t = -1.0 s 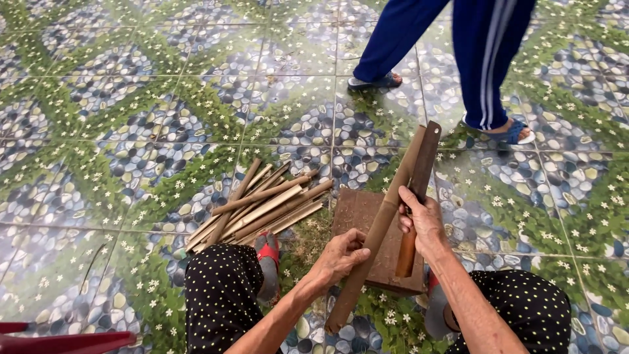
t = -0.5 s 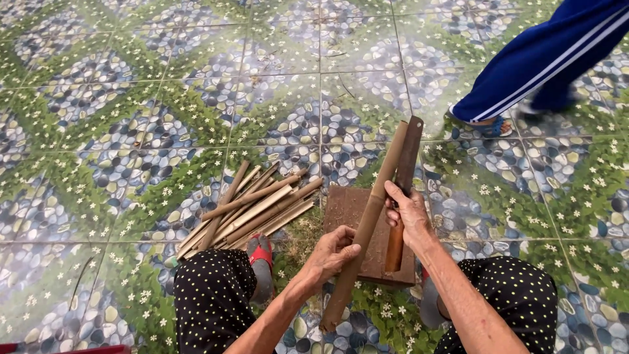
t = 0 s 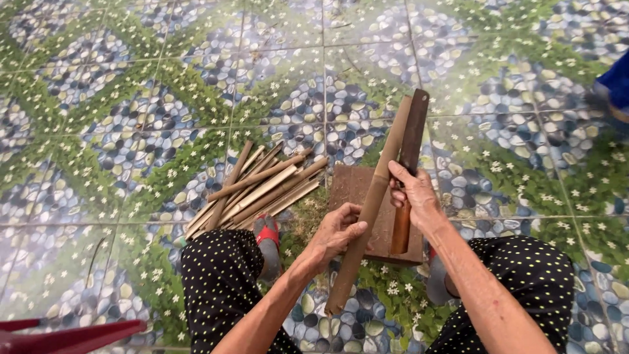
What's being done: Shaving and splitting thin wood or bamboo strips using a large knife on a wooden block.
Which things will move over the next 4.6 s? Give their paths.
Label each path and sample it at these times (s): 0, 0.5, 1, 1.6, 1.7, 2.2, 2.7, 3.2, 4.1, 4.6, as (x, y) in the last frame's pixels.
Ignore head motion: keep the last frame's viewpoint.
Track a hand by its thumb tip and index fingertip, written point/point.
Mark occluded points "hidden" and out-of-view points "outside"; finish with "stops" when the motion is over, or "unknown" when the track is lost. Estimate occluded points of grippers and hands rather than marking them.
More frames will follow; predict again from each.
split bamboo strip: (371, 205) (357, 191) (314, 189) (310, 195) (311, 192) (308, 189) (312, 191) (310, 191) (311, 191) (319, 190)
large knife with wooden handle: (408, 170) (386, 172) (410, 175) (390, 210) (390, 213) (389, 218) (369, 220) (351, 227) (354, 222) (358, 221)
left hand: (371, 224)/(373, 215) (363, 213)/(361, 207) (335, 189)/(330, 188) (328, 186)/(325, 189) (324, 184)/(322, 186) (291, 175)/(287, 177) (291, 177)/(286, 184) (295, 178)/(290, 185) (301, 179)/(294, 184) (306, 188)/(302, 177)
right hand: (388, 162)/(392, 176) (364, 174)/(366, 176) (393, 169)/(387, 169) (383, 189)/(378, 191) (385, 196)/(381, 197) (387, 201)/(386, 204) (367, 202)/(366, 209) (346, 205)/(343, 215) (346, 205)/(346, 209) (349, 203)/(350, 211)

